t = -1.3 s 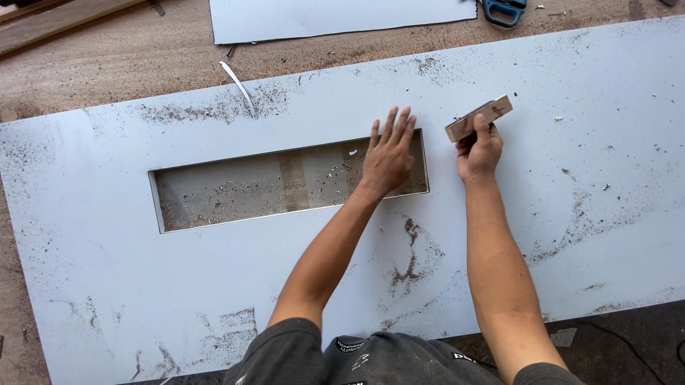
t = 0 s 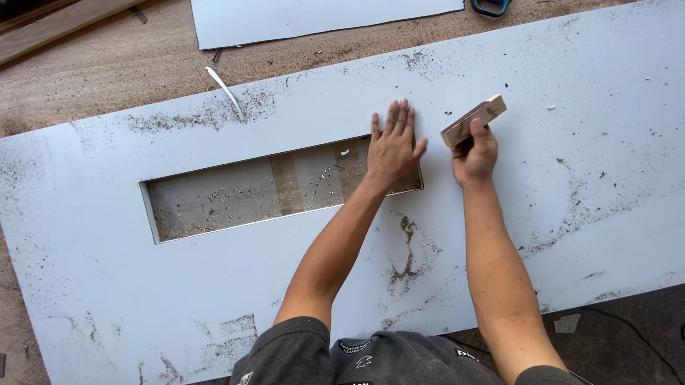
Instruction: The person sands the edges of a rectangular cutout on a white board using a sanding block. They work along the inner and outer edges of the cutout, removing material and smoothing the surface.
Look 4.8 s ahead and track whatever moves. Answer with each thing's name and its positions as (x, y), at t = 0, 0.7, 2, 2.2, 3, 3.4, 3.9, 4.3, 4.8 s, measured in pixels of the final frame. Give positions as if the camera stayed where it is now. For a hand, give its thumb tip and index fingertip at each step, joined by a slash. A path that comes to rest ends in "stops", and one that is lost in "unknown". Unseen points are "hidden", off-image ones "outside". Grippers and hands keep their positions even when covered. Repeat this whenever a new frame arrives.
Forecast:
wooden sanding block: (473, 121) (440, 106) (440, 146) (436, 135) (439, 177) (422, 265) (190, 261) (164, 244) (150, 249)
left hand: (424, 138)/(412, 109) (405, 220)/(405, 214) (377, 219)/(375, 205) (376, 220)/(374, 206) (374, 220)/(369, 204) (282, 242)/(259, 216) (134, 259)/(105, 240) (129, 267)/(127, 251) (129, 268)/(125, 255)
right hand: (475, 113)/(471, 123) (432, 103)/(440, 116) (424, 149)/(441, 159) (425, 135)/(440, 148) (431, 178)/(441, 182) (423, 265)/(423, 254) (195, 265)/(194, 232) (161, 251)/(170, 225) (144, 254)/(157, 229)

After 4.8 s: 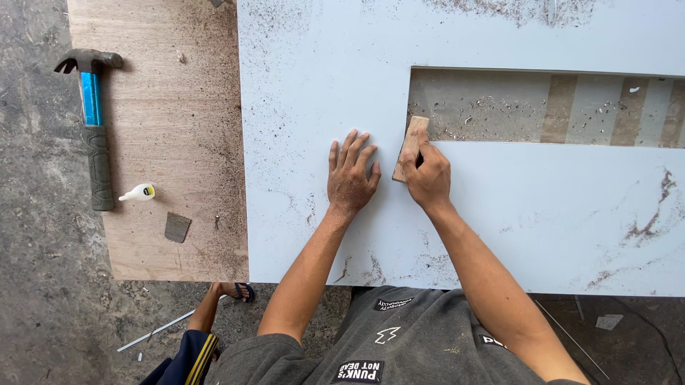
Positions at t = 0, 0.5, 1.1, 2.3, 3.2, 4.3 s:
wooden sanding block: (410, 149) (414, 155) (411, 147) (446, 147) (420, 134) (500, 233)
left hand: (376, 164)/(375, 148) (376, 164)/(376, 150) (377, 162)/(376, 149) (416, 216)/(428, 194) (304, 141)/(277, 121) (456, 237)/(436, 245)
right hand: (409, 151)/(420, 129) (416, 155)/(421, 132) (410, 147)/(418, 134) (454, 147)/(460, 127) (424, 132)/(435, 114) (506, 235)/(522, 210)

